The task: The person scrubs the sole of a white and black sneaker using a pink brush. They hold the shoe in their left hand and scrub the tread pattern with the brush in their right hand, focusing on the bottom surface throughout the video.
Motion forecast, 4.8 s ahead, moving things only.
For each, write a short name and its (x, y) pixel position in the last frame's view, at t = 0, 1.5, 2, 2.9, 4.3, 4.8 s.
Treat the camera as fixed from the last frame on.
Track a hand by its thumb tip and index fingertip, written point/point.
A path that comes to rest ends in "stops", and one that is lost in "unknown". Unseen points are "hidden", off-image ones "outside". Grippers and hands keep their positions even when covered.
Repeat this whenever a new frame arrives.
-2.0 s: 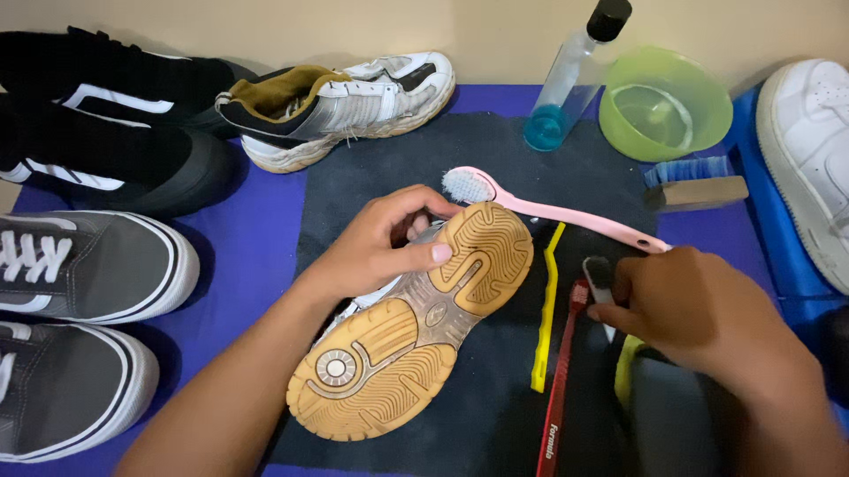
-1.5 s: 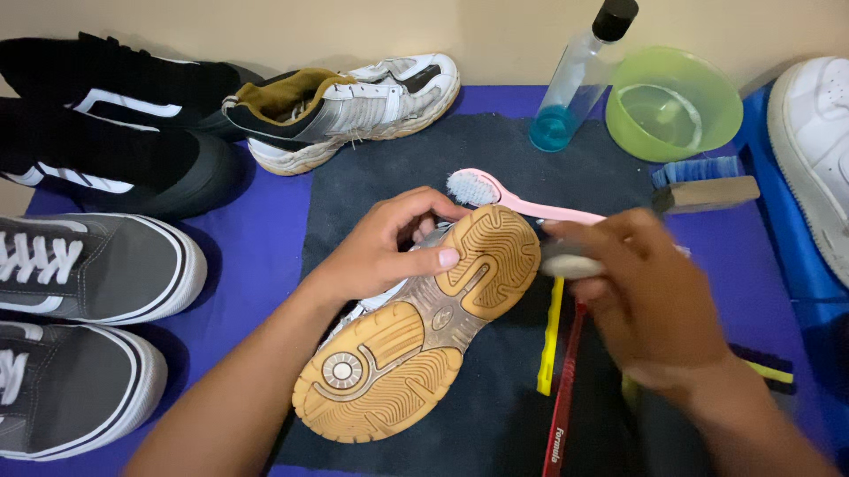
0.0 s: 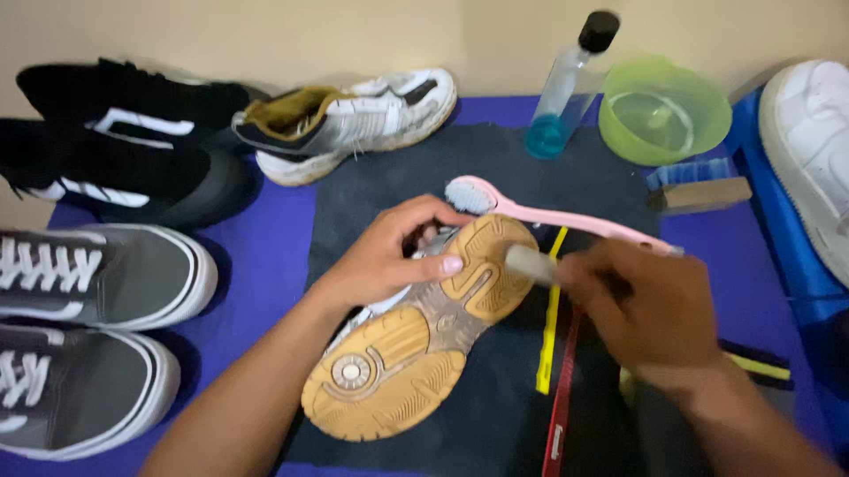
long pink brush: (560, 219) (714, 210) (702, 188) (674, 184) (639, 188) (631, 193)
small white-handled brush: (541, 268) (640, 317) stops
left hand: (459, 256)/(469, 223) (458, 257)/(466, 228) (458, 257)/(468, 227) (461, 259)/(472, 225) (492, 309)/(515, 313) (491, 303)/(497, 293)
right hand: (552, 298)/(540, 302) (606, 235)/(610, 228) (621, 221)/(632, 212) (558, 288)/(593, 234) (536, 308)/(576, 256) (548, 300)/(581, 251)

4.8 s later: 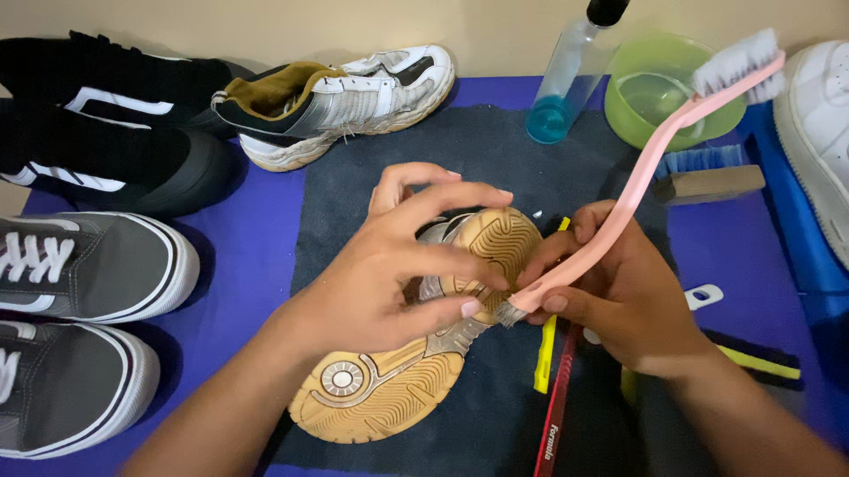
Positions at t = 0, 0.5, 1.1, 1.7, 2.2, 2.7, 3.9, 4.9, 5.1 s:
white and black sneaker with tan sole: (414, 344) (409, 326) (411, 328) (409, 336) (412, 337) (412, 338) (418, 338) (421, 333) (421, 330)
long pink brush: (637, 183) (633, 180) (645, 202) (630, 200) (616, 193) (622, 198) (622, 194) (581, 167) (589, 168)
left hand: (485, 303)/(492, 291) (455, 280)/(483, 215) (447, 290)/(481, 205) (462, 303)/(492, 224) (463, 302)/(496, 225) (464, 304)/(496, 226) (475, 301)/(506, 224) (469, 290)/(496, 220) (467, 283)/(495, 213)
right hand: (546, 298)/(582, 246) (539, 303)/(562, 270) (529, 316)/(562, 282) (544, 317)/(577, 282) (544, 322)/(578, 276) (544, 326)/(578, 289) (519, 319)/(545, 303) (519, 300)/(540, 276) (514, 299)/(540, 261)

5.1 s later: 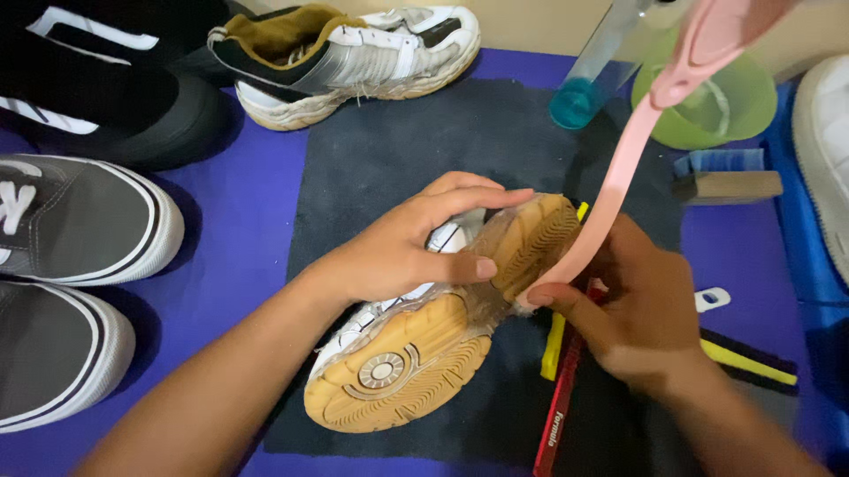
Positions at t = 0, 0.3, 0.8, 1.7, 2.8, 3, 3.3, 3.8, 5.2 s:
white and black sneaker with tan sole: (438, 315) (441, 313) (436, 309) (451, 299) (451, 302) (450, 304) (448, 302) (448, 302) (444, 313)
long pink brush: (626, 156) (693, 165) (651, 144) (632, 141) (694, 166) (755, 176) (727, 162) (702, 176) (654, 168)
left hand: (492, 268)/(526, 196) (489, 267)/(521, 195) (481, 258)/(515, 187) (475, 245)/(502, 178) (482, 253)/(510, 183) (482, 252)/(511, 183) (478, 251)/(508, 182) (481, 252)/(511, 182) (504, 270)/(496, 179)
right hand: (531, 289)/(560, 250) (566, 271)/(579, 257) (581, 275)/(592, 251) (629, 227)/(611, 237) (598, 261)/(596, 272) (633, 232)/(642, 231) (619, 243)/(635, 240) (596, 260)/(577, 221) (584, 268)/(603, 250)

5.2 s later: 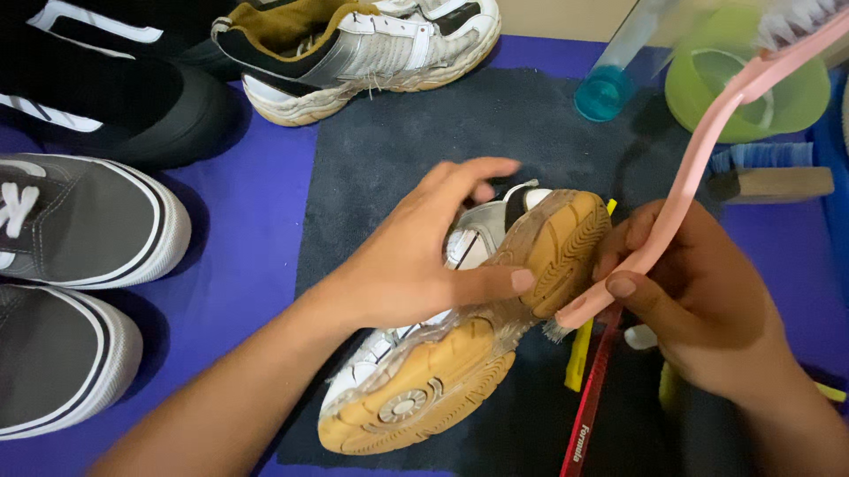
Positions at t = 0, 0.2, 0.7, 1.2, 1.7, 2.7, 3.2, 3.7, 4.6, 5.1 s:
white and black sneaker with tan sole: (460, 325) (459, 325) (465, 329) (470, 333) (479, 335) (453, 328) (453, 329) (462, 328) (454, 329) (455, 322)
long pink brush: (695, 166) (695, 165) (734, 204) (732, 208) (737, 217) (711, 186) (703, 179) (657, 163) (745, 174) (701, 169)
left hand: (527, 280)/(517, 179) (535, 289)/(495, 226) (540, 316)/(527, 272) (543, 325)/(528, 282) (558, 339)/(548, 280) (526, 290)/(517, 256) (523, 291)/(515, 261) (547, 305)/(540, 265) (512, 284)/(512, 251) (474, 277)/(495, 242)
right hand: (613, 276)/(634, 255) (610, 278)/(632, 254) (627, 303)/(652, 269) (624, 315)/(647, 281) (620, 318)/(621, 312) (618, 294)/(643, 274) (605, 290)/(629, 271) (586, 280)/(606, 266) (640, 267)/(649, 254) (656, 281)/(640, 254)

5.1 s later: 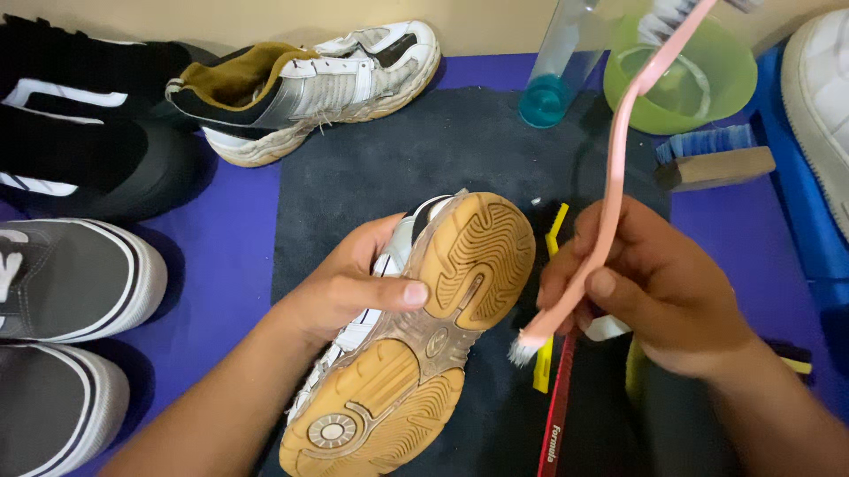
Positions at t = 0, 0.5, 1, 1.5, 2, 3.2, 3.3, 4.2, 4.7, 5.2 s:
long pink brush: (616, 172) (687, 181) (678, 309) (615, 279) (617, 256) (596, 242) (596, 242) (609, 270) (616, 280) (617, 280)
left hand: (421, 295)/(447, 257) (411, 299)/(442, 254) (415, 299)/(445, 257) (409, 260)/(435, 234) (415, 244)/(459, 232) (417, 241)/(472, 238) (417, 240)/(472, 240) (418, 248)/(479, 241) (419, 256)/(467, 241) (426, 265)/(473, 243)
right hand: (587, 280)/(579, 255) (624, 313)/(662, 219) (661, 298)/(669, 256) (593, 289)/(551, 258) (591, 261)/(510, 231) (591, 245)/(501, 240) (586, 242)/(500, 238) (513, 296)/(506, 262) (528, 305)/(519, 233) (519, 324)/(522, 219)

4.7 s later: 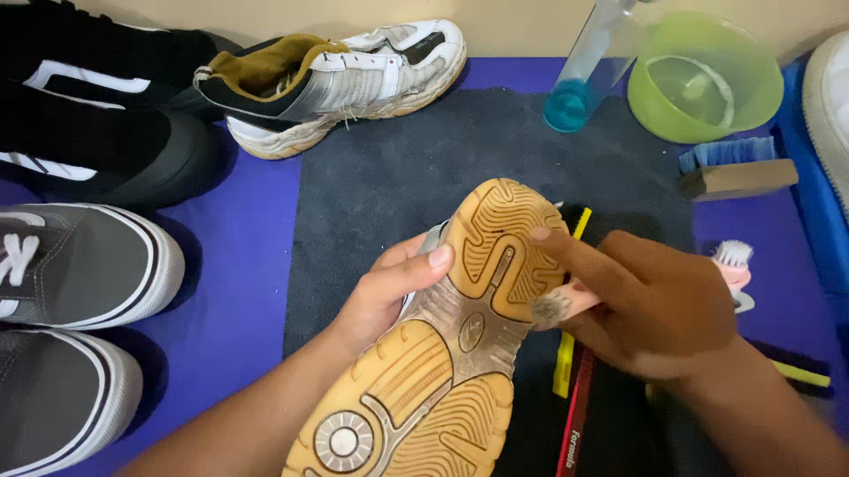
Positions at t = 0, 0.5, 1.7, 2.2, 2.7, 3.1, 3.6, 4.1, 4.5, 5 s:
long pink brush: (643, 288) (646, 288) (671, 293) (746, 284) (750, 267) (755, 245) (703, 358) (734, 333) (727, 347) (649, 383)
left hand: (450, 256)/(496, 243) (459, 266)/(502, 245) (439, 310)/(483, 243) (430, 302)/(474, 249) (438, 286)/(466, 251) (453, 286)/(475, 254) (467, 288)/(480, 256) (470, 286)/(481, 253) (471, 285)/(483, 255) (477, 282)/(482, 257)
right hand: (550, 310)/(546, 237) (541, 328)/(550, 224) (604, 318)/(613, 245) outside/(840, 189) unknown

